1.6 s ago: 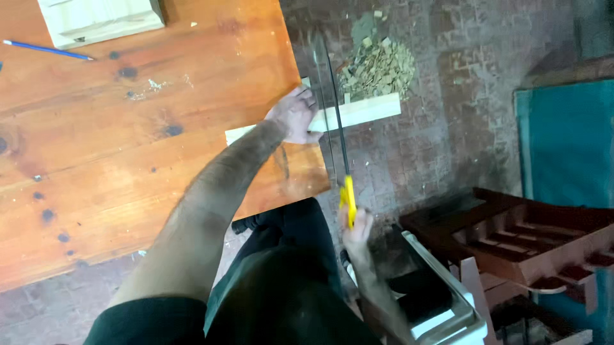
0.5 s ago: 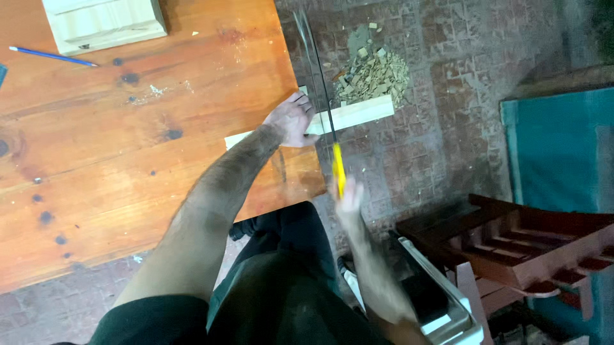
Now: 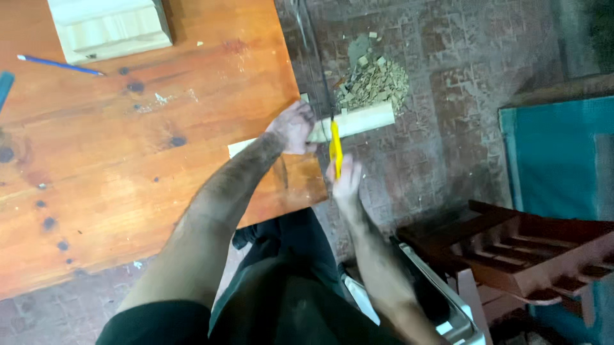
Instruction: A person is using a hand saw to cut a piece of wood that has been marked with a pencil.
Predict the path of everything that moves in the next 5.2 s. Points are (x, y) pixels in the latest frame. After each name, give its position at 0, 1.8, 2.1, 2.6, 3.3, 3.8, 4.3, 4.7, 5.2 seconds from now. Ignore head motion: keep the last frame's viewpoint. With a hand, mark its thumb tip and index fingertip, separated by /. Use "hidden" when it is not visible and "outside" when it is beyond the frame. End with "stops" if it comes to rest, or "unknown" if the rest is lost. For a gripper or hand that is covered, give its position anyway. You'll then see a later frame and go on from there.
hacksaw with yellow handle: (329, 103) (341, 152) (335, 113) (344, 159) (334, 156) (312, 80) (327, 104) (329, 100) (335, 128)
left hand: (319, 148)/(312, 124) (319, 141)/(306, 119) (320, 146)/(311, 125) (323, 139)/(312, 118) (319, 138)/(309, 114) (321, 139)/(307, 118) (283, 92)/(294, 84) (326, 148)/(311, 133) (321, 145)/(311, 127)
right hand: (355, 162)/(336, 183) (349, 197)/(343, 200) (355, 175)/(346, 180) (372, 192)/(352, 216) (342, 219)/(349, 218) (323, 121)/(324, 139) (333, 151)/(334, 161) (338, 148)/(337, 173) (342, 183)/(342, 201)

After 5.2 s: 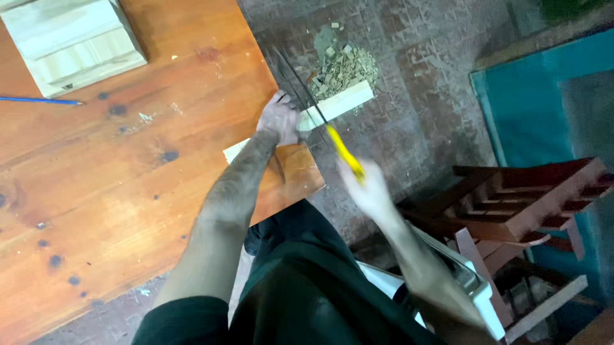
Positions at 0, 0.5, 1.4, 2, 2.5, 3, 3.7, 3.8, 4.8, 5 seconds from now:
hacksaw with yellow handle: (321, 116) (337, 146) (325, 120) (338, 126) (334, 132) (344, 139) (344, 82) (351, 81) (408, 103) (406, 105)
left hand: (309, 137)/(297, 121) (311, 134)/(297, 118) (312, 129)/(295, 120) (311, 133)/(295, 115) (311, 132)/(297, 115) (313, 130)/(298, 115) (303, 123)/(298, 110) (301, 113)/(300, 110) (298, 125)/(295, 121) (297, 122)/(294, 116)
right hand: (338, 166)/(340, 182) (350, 195)/(352, 211) (343, 168)/(349, 189) (355, 166)/(362, 192) (347, 176)/(353, 202) (359, 185)/(362, 208) (360, 145)/(353, 169) (365, 144)/(356, 167) (400, 170)/(387, 191) (398, 172)/(386, 194)

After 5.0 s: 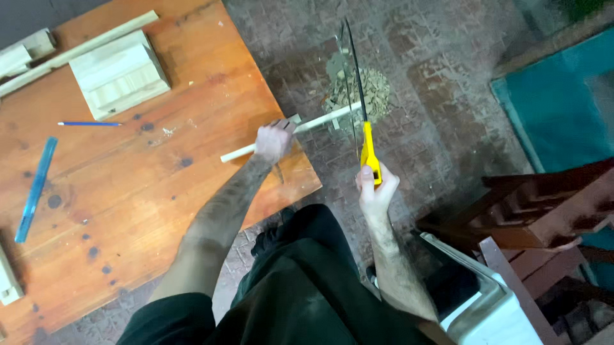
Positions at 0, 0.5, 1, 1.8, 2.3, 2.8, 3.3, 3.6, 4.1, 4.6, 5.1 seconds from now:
hacksaw with yellow handle: (364, 107) (355, 116) (347, 119) (354, 124) (342, 132) (313, 135) (311, 140) (316, 146) (308, 133) (297, 119) (278, 99)
pale wooden strip with pencil marks: (293, 131) (300, 134) (295, 137) (301, 145) (297, 146) (299, 150) (296, 143) stops
left hand: (293, 139)/(289, 134) (296, 137)/(292, 132) (301, 151)/(295, 146) (300, 163)/(300, 149) (300, 159)/(294, 139) (303, 160)/(294, 142) (303, 154)/(293, 137) stops
right hand: (364, 166)/(359, 189) (354, 172)/(351, 194) (353, 175)/(352, 197) (357, 180)/(356, 203) (357, 184)/(354, 206) (334, 176)/(331, 196) (331, 183)/(331, 202) (335, 190)/(333, 207) (325, 172)/(324, 195) (314, 158)/(327, 138) (284, 106)/(287, 98)

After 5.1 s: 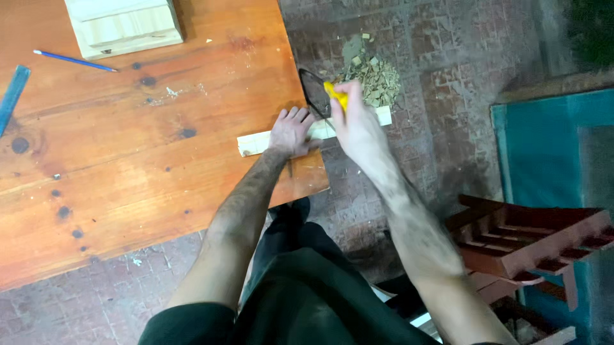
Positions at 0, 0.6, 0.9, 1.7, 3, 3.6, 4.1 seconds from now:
hacksaw with yellow handle: (326, 86) (327, 83) (337, 107) (344, 104) (320, 94) (337, 102) (332, 92)
right hand: (332, 98)/(336, 88) (334, 114)/(338, 105) (345, 130)/(349, 121) (351, 134)/(356, 121) (334, 119)/(337, 109) (346, 120)/(346, 107) (339, 97)/(341, 88)

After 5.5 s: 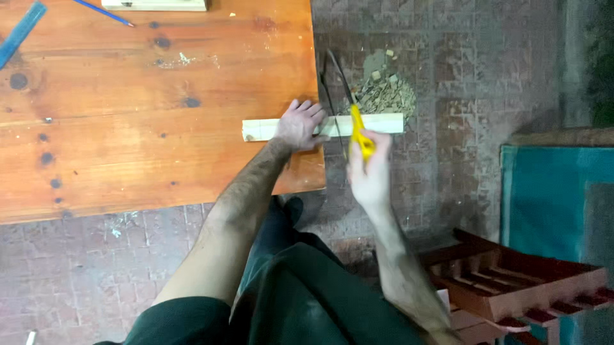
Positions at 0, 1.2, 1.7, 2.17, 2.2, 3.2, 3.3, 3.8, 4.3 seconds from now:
hacksaw with yellow handle: (353, 104) (352, 125) (358, 124) (358, 95) (357, 85) (364, 93) (361, 93) (388, 96) (448, 127)
right hand: (357, 139)/(362, 129) (352, 186)/(363, 173) (365, 169)/(373, 148) (356, 104)/(365, 92) (353, 105)/(362, 93) (370, 117)/(374, 103) (365, 118)/(371, 105) (404, 138)/(414, 131) (460, 187)/(440, 192)

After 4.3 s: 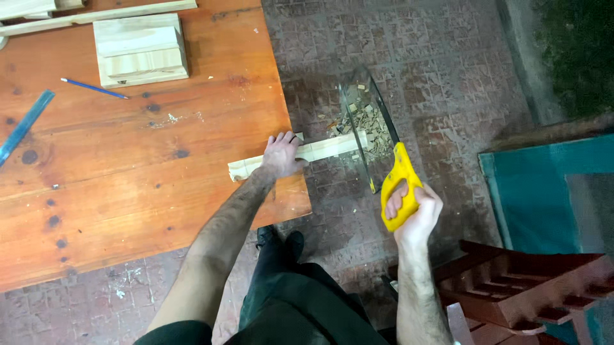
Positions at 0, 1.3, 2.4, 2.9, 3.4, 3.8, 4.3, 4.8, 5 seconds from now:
hacksaw with yellow handle: (395, 141) (408, 146) (382, 152) (347, 159) (321, 146) (322, 141) (305, 132) (289, 122) (291, 117)
left hand: (304, 164)/(300, 146) (308, 162)/(306, 165) (287, 164)/(284, 148) (269, 158)/(261, 148) (277, 174)/(269, 156) stops
right hand: (416, 190)/(402, 198) (430, 201)/(410, 207) (400, 197)/(388, 219) (369, 196)/(361, 220) (335, 179)/(329, 194) (339, 175)/(329, 184) (319, 161)/(335, 137) (289, 129)/(293, 125) (298, 117)/(304, 113)

